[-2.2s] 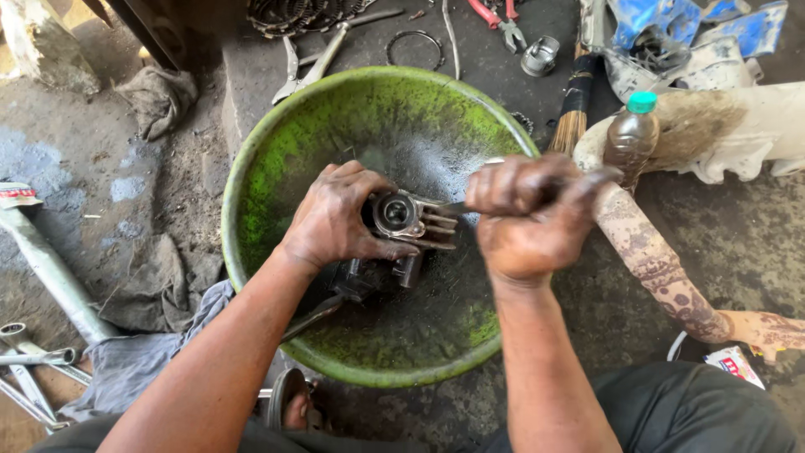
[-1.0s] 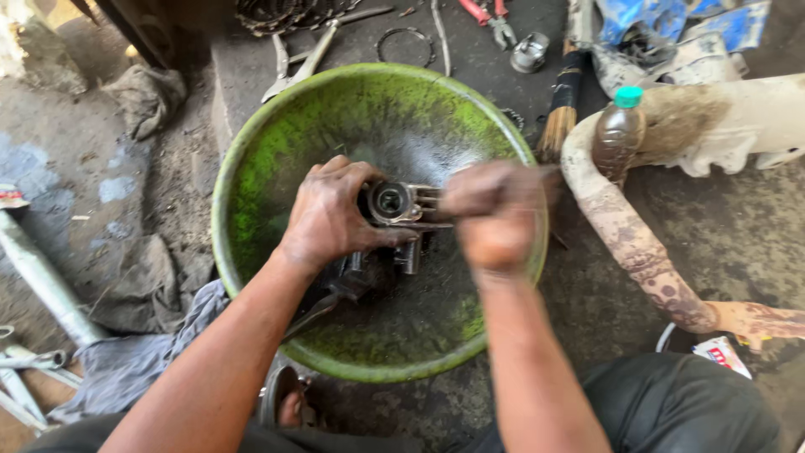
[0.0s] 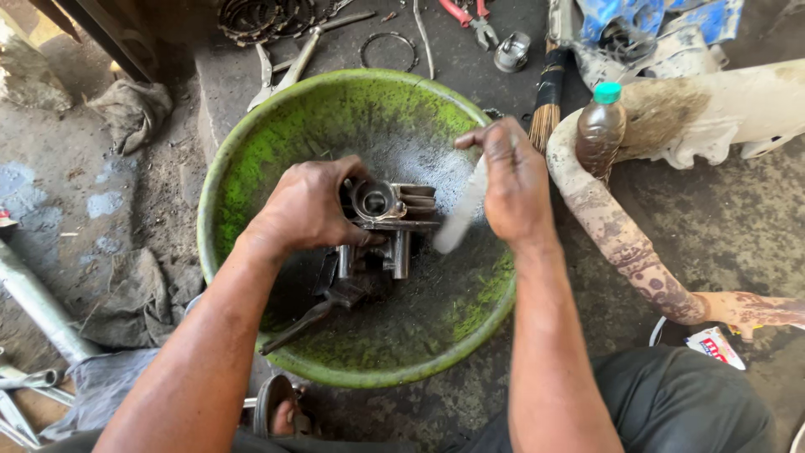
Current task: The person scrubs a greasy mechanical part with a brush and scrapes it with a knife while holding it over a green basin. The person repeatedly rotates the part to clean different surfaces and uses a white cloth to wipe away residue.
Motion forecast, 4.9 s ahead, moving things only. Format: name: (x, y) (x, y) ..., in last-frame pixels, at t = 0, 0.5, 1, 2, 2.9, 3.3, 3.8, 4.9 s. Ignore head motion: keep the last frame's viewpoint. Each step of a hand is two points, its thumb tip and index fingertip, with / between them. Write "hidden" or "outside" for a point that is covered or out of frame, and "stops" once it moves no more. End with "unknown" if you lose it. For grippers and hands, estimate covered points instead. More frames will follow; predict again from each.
greasy finned metal cylinder head: (382, 214) (377, 211) (380, 211) (380, 210) (378, 215) (374, 230) (375, 232) (382, 227)
knife with pale handle: (463, 208) (464, 213) (461, 223) (451, 226) (441, 222) (443, 238) (456, 238) (450, 229)
left hand: (373, 241)/(365, 187) (372, 237)/(356, 181) (375, 240)/(359, 182) (370, 238)/(370, 182) (365, 240)/(372, 184) (355, 249)/(372, 195) (360, 250)/(373, 198) (367, 243)/(377, 192)
right hand: (503, 128)/(468, 142) (468, 231)/(470, 217) (479, 229)/(468, 210) (459, 245)/(470, 227) (452, 236)/(462, 229) (457, 241)/(458, 236) (477, 246)/(480, 241) (463, 233)/(450, 225)

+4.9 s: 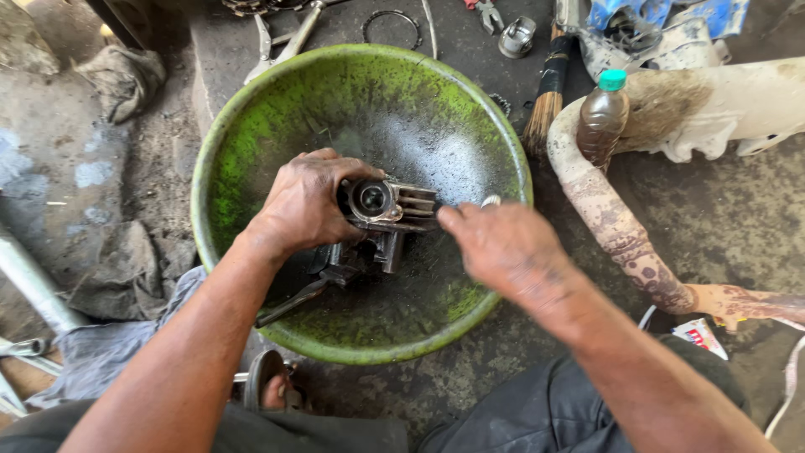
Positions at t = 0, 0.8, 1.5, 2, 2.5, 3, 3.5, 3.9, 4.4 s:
knife with pale handle: (450, 215) (440, 215) (438, 216) (441, 203) (442, 211) (455, 192) (458, 207) (455, 220) (436, 226)
right hand: (463, 220)/(450, 211) (447, 221)/(451, 214) (450, 222)/(452, 215) (455, 213)/(443, 212) (456, 218)/(443, 218) (479, 211)/(463, 217) (472, 208)/(467, 214) (473, 231)/(450, 220) (462, 219)/(454, 221)

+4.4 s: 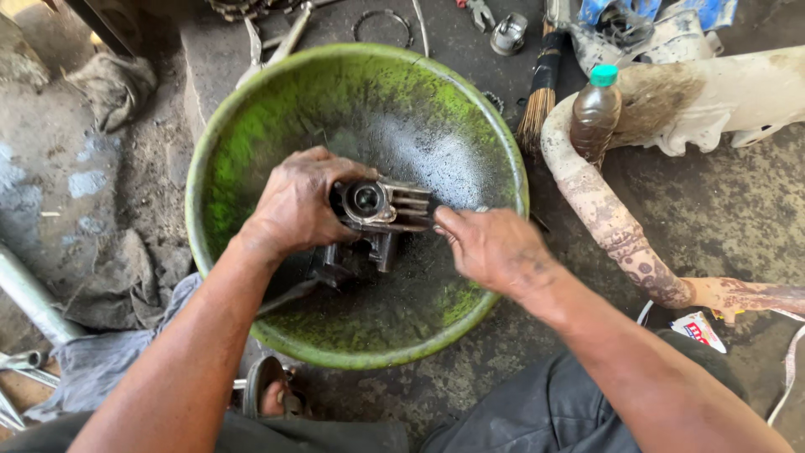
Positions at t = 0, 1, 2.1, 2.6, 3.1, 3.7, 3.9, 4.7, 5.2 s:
greasy finned metal cylinder head: (375, 211) (379, 209) (377, 208) (382, 204) (380, 206) (377, 208) (379, 207) (381, 210) (388, 190)
knife with pale handle: (438, 223) (493, 178) (468, 200) (452, 191) (431, 214) (437, 213) (465, 198) (461, 204) (485, 197)
left hand: (362, 226)/(372, 175) (365, 223)/(374, 174) (364, 220)/(369, 174) (370, 219)/(375, 172) (368, 218)/(377, 173) (362, 222)/(374, 176) (367, 222)/(373, 174) (368, 225)/(375, 176) (392, 201)/(376, 165)
right hand: (463, 216)/(456, 217) (486, 214)/(458, 205) (463, 219)/(444, 225) (470, 191)/(460, 187) (462, 204)/(441, 215) (476, 210)/(451, 202) (466, 218)/(444, 206) (476, 213)/(466, 202) (505, 202)/(501, 193)

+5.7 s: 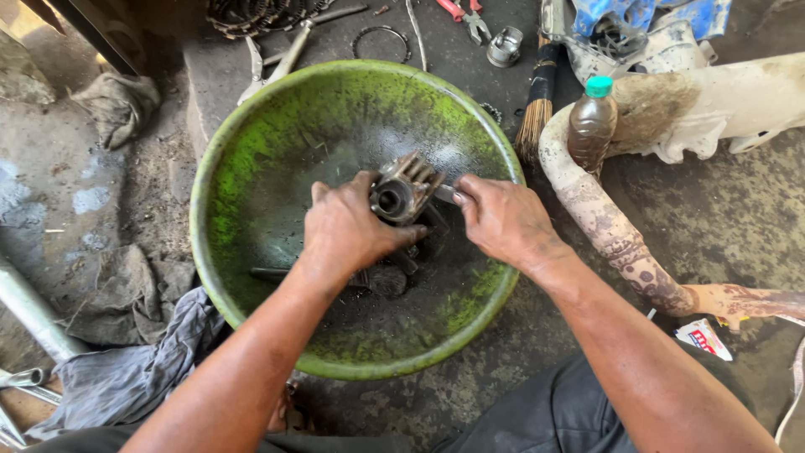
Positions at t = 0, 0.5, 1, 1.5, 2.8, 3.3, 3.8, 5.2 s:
knife with pale handle: (453, 195) (474, 190) (445, 190) (447, 175) (430, 210) (465, 198) (437, 212) (424, 205)
left hand: (422, 238)/(369, 182) (425, 238)/(375, 178) (430, 245)/(370, 178) (427, 237)/(374, 177) (425, 230)/(378, 171) (435, 231)/(372, 163) (423, 222)/(409, 150) (409, 213)/(402, 149)
right hand: (463, 198)/(465, 195) (473, 188)/(477, 188) (456, 189)/(454, 182) (452, 198)/(450, 198) (447, 222)/(436, 199) (474, 224)/(464, 218) (441, 225)/(441, 188) (428, 218)/(429, 203)

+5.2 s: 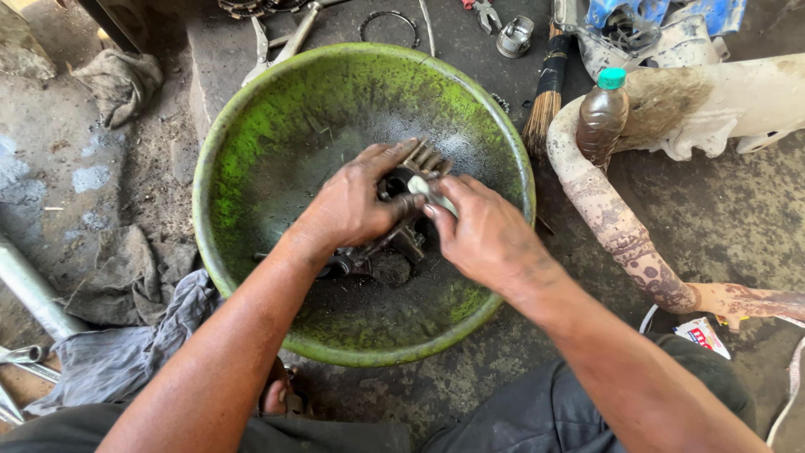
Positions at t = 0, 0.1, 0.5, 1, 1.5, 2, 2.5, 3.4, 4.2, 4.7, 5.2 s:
knife with pale handle: (433, 195) (437, 202) (442, 210) (440, 199) (442, 200) (442, 205) (444, 201) (451, 158) (475, 136) (481, 133) (482, 132)
left hand: (417, 202)/(411, 138) (422, 210)/(415, 137) (425, 218)/(418, 136) (429, 207)/(409, 139) (427, 205)/(412, 141) (426, 208)/(409, 142) (426, 210)/(406, 141) (422, 226)/(420, 142) (405, 236)/(401, 166) (406, 233)/(411, 175) (394, 236)/(400, 173)
right hand: (436, 208)/(437, 193) (439, 211)/(441, 200) (437, 219)/(442, 209) (442, 214)/(445, 210) (438, 211)/(442, 202) (438, 211)/(440, 204) (442, 215)/(445, 203) (468, 160)/(447, 152) (445, 177)/(413, 164) (451, 173)/(419, 171) (447, 176)/(415, 176)

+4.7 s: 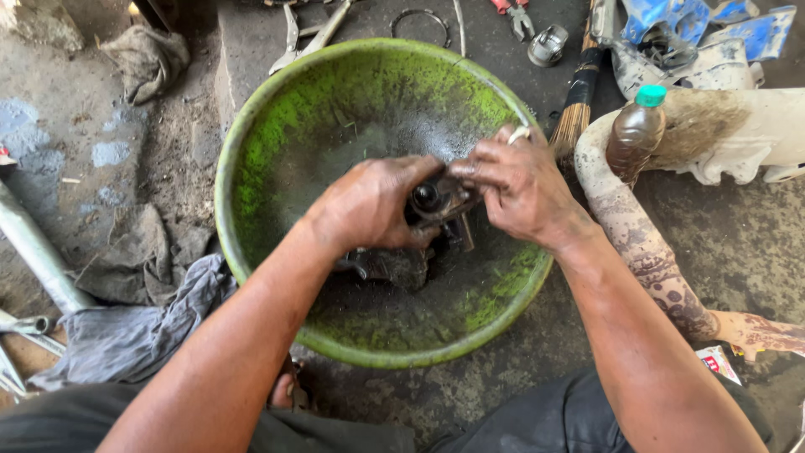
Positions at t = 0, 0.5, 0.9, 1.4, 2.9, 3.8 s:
left hand: (430, 234)/(441, 175) (417, 236)/(428, 172) (416, 236)/(421, 176) (416, 239)/(428, 172) (420, 239)/(443, 167) (419, 241)/(428, 175)
right hand: (479, 176)/(447, 171) (474, 179)/(443, 176) (475, 170)/(441, 170) (473, 180)/(440, 188) (475, 191)/(453, 178) (500, 162)/(476, 159)

